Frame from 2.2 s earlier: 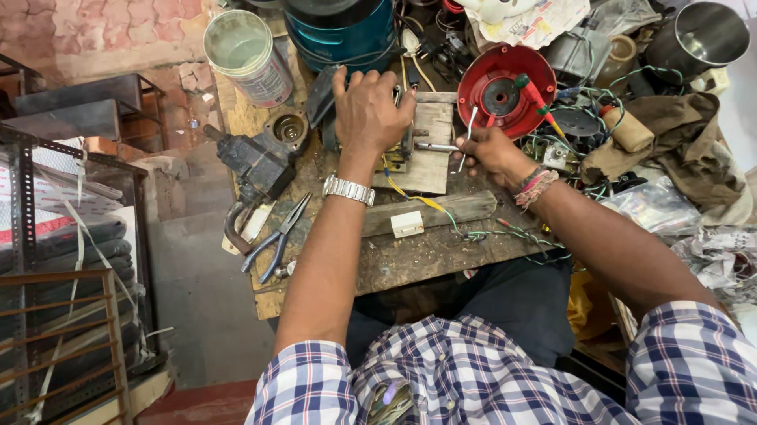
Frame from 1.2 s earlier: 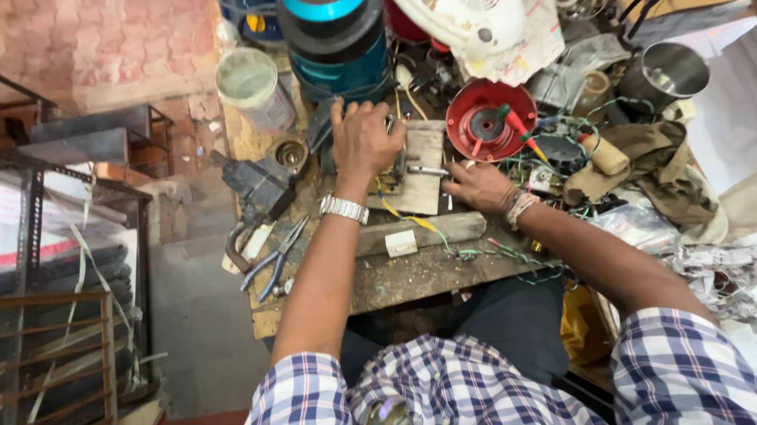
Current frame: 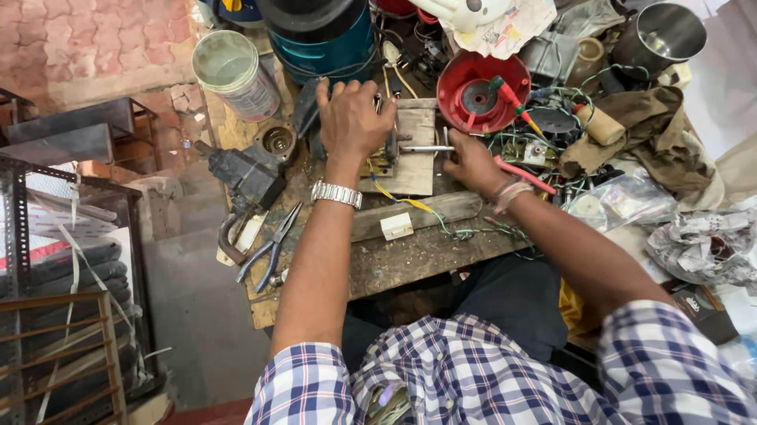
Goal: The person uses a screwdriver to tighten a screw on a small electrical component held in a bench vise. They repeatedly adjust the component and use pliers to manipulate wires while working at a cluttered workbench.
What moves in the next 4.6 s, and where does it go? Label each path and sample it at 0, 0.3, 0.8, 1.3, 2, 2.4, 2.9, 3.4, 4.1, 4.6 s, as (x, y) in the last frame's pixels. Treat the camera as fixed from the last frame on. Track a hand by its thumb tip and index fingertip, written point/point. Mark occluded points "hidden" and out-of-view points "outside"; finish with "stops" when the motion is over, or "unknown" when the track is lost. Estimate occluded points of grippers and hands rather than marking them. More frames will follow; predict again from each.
right hand: (443, 166)/(446, 146) (442, 161)/(449, 141) (442, 131)/(456, 127) (427, 156)/(438, 157) (442, 162)/(442, 156) (444, 160)/(443, 141) (456, 166)/(446, 146) (444, 149)/(444, 155) (453, 161)/(438, 141) (458, 172)/(446, 154)

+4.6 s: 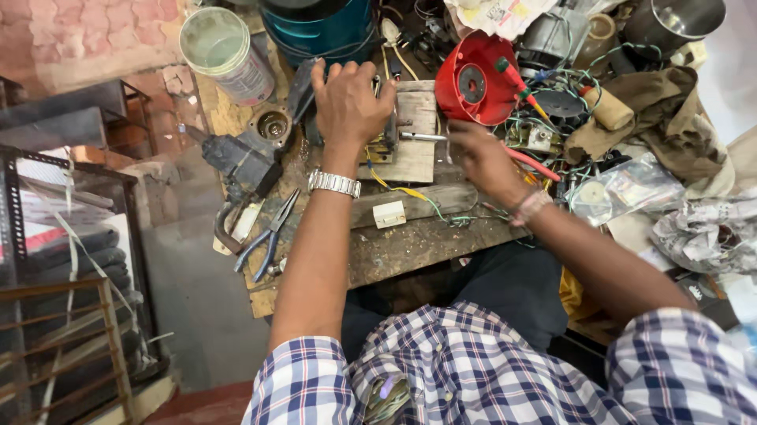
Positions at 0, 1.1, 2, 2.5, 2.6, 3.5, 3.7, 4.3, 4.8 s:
red plastic bowl-shaped housing: (478, 79) (473, 78) (421, 27) (418, 36) stops
right hand: (461, 160)/(449, 141) (471, 138)/(476, 126) (443, 93)/(429, 52) (440, 141)/(439, 133) (445, 139)/(444, 125) (454, 133)/(456, 126) (439, 146)/(437, 126) (459, 133)/(461, 134) (460, 149)/(458, 149)

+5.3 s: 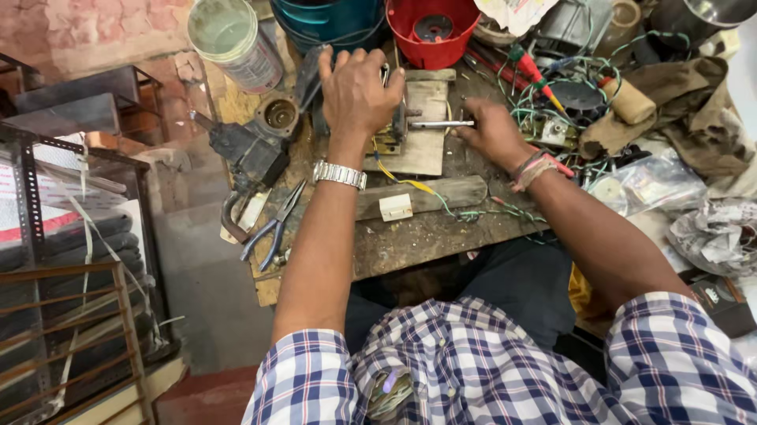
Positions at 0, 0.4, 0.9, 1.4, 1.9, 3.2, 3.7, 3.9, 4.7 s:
metal T-handle socket wrench: (444, 124) (446, 123) (457, 112) (439, 77) (447, 126) (442, 128) (443, 126) (445, 125) (474, 112)
right hand: (455, 132)/(464, 120) (464, 126)/(467, 122) (476, 107)/(473, 113) (458, 71)/(454, 76) (463, 119)/(462, 125) (457, 124)/(456, 125) (460, 130)/(464, 117) (465, 117)/(469, 118) (417, 130)/(423, 120)

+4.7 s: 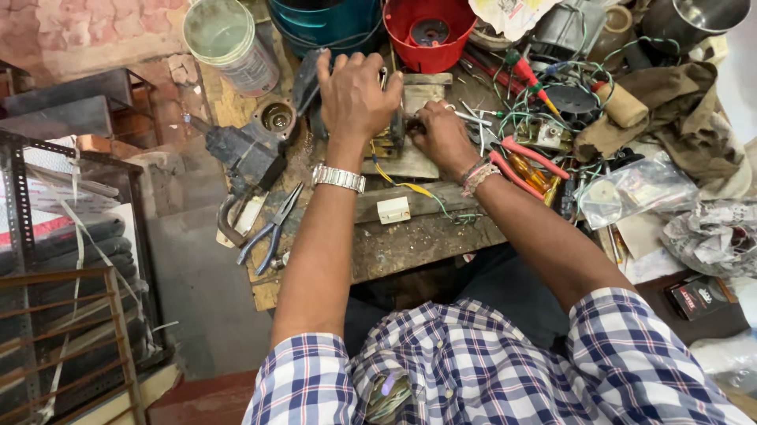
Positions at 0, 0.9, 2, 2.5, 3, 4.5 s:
metal T-handle socket wrench: (470, 118) (470, 118) (470, 118) (470, 115) (461, 120) (433, 139)
right hand: (415, 134)/(421, 124) (418, 137)/(420, 120) (418, 134)/(420, 125) (478, 130)/(482, 121) (472, 124)/(472, 105) (449, 128)/(437, 135)

